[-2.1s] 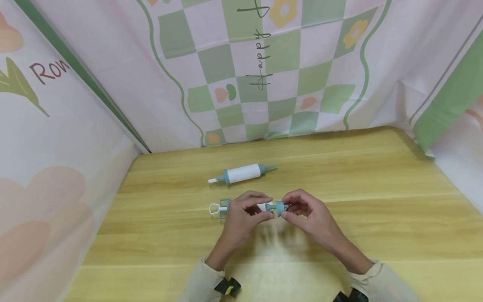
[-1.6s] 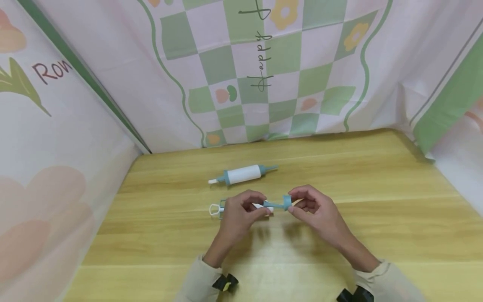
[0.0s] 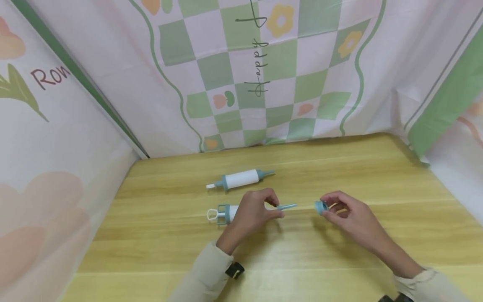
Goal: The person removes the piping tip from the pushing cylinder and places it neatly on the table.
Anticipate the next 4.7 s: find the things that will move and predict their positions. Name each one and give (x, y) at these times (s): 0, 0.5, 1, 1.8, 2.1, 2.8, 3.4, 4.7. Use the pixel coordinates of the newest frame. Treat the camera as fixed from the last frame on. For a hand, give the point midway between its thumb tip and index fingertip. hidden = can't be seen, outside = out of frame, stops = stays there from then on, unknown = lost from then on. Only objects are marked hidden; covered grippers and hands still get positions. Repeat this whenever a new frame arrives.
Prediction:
teal piping tip: (285, 206) (300, 207) (308, 208) (318, 214) (318, 215) (320, 216) (319, 216) (316, 218)
teal screw ring: (320, 206) (331, 212) (333, 212) (338, 211) (340, 212) (340, 213) (340, 213) (337, 217)
left hand: (290, 211) (304, 211) (312, 212) (321, 217) (324, 217) (324, 219) (324, 220) (315, 194)
right hand: (331, 207) (341, 212) (343, 212) (346, 210) (348, 212) (346, 213) (347, 211) (337, 195)

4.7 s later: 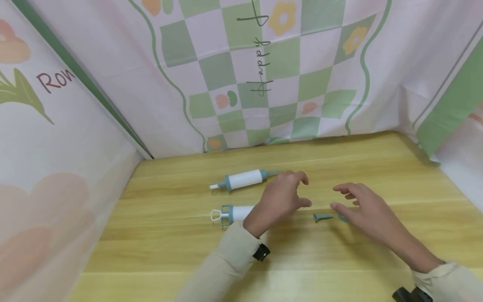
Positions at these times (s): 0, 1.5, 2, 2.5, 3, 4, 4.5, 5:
left hand: (320, 195) (247, 175) (229, 177) (225, 178) (226, 178) (228, 180) (229, 182) (232, 183)
right hand: (342, 195) (315, 178) (311, 175) (308, 171) (302, 165) (290, 161) (287, 162) (284, 163)

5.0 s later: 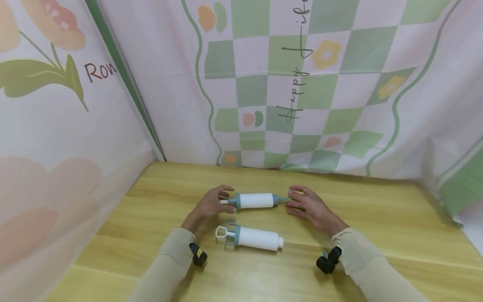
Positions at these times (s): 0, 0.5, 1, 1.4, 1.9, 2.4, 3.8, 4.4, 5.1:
white piping cylinder with plunger: (256, 200) (256, 200) (256, 200) (255, 202) (255, 203) (256, 201) (266, 200) (269, 204) (272, 210)
teal screw ring with piping tip: (277, 200) (277, 200) (277, 200) (276, 202) (276, 202) (278, 201) (292, 202) (295, 207) (300, 214)
left hand: (245, 200) (247, 200) (249, 202) (251, 204) (249, 203) (249, 202) (257, 198) (259, 200) (261, 206)
right hand: (300, 189) (295, 192) (290, 195) (287, 199) (287, 201) (288, 199) (302, 201) (307, 205) (312, 211)

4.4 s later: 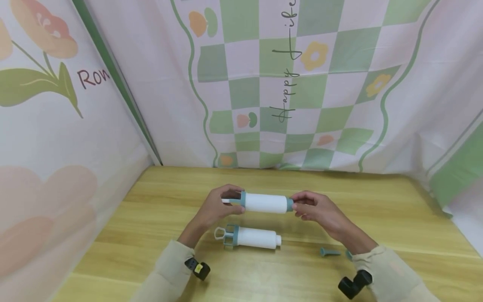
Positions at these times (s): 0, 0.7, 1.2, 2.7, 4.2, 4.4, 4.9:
white piping cylinder with plunger: (265, 203) (268, 209) (271, 211) stops
teal screw ring with piping tip: (291, 205) (296, 211) (298, 214) stops
left hand: (255, 199) (258, 205) (260, 207) stops

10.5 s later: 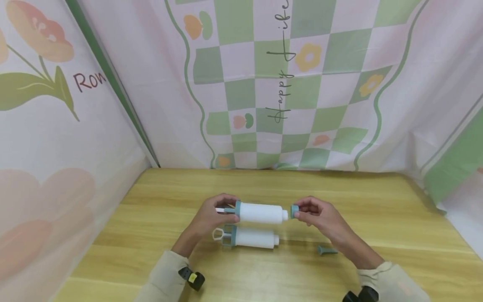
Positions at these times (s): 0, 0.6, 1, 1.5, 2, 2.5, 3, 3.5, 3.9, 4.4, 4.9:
white piping cylinder with plunger: (260, 213) (257, 209) (255, 206) (253, 201) stops
left hand: (249, 209) (248, 206) (247, 203) (245, 200) (246, 198) (245, 199) (245, 200) (244, 202) (242, 200) (239, 196) (236, 194)

